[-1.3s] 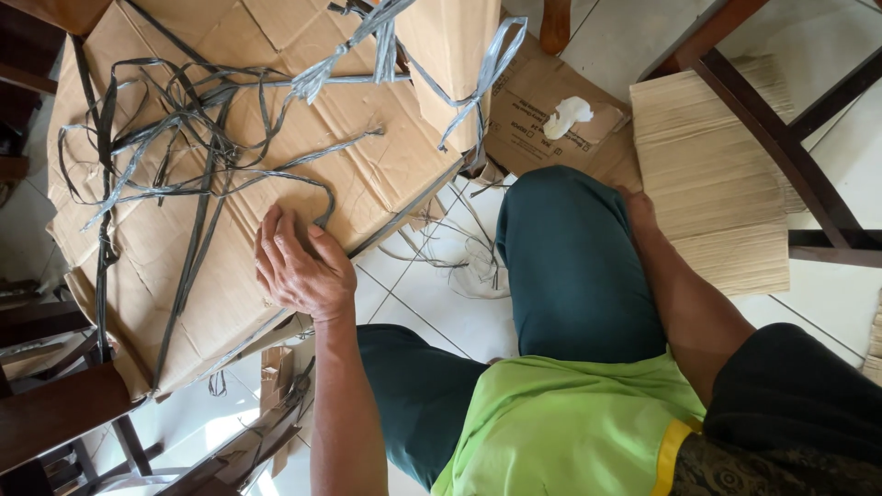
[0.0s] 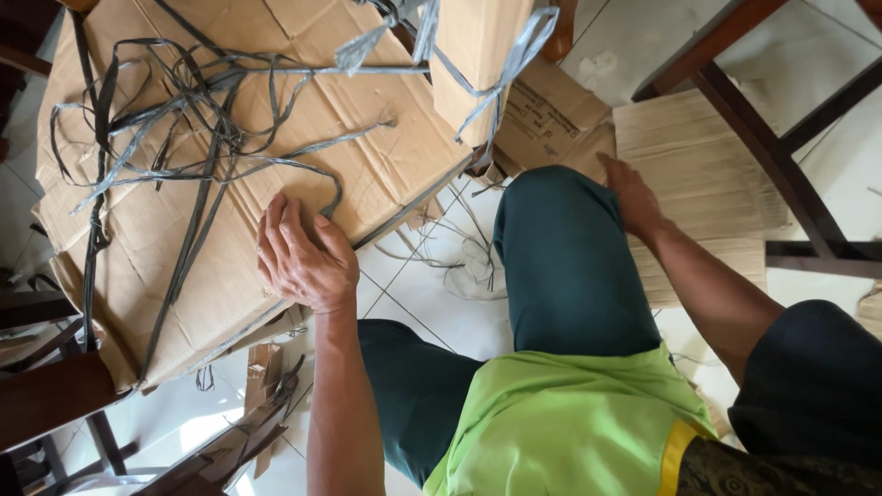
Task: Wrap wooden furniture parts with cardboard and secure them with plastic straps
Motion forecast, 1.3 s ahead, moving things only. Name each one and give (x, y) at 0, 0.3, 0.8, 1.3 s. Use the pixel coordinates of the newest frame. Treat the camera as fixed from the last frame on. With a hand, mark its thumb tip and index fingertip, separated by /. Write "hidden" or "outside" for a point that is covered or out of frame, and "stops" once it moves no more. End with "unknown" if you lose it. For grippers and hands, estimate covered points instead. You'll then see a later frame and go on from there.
brown printed cardboard piece: (551, 121) (551, 121) (567, 119) (595, 124)
right hand: (603, 190)/(605, 151) (547, 197)/(548, 165) (528, 173)/(538, 141) (630, 106)/(637, 101)

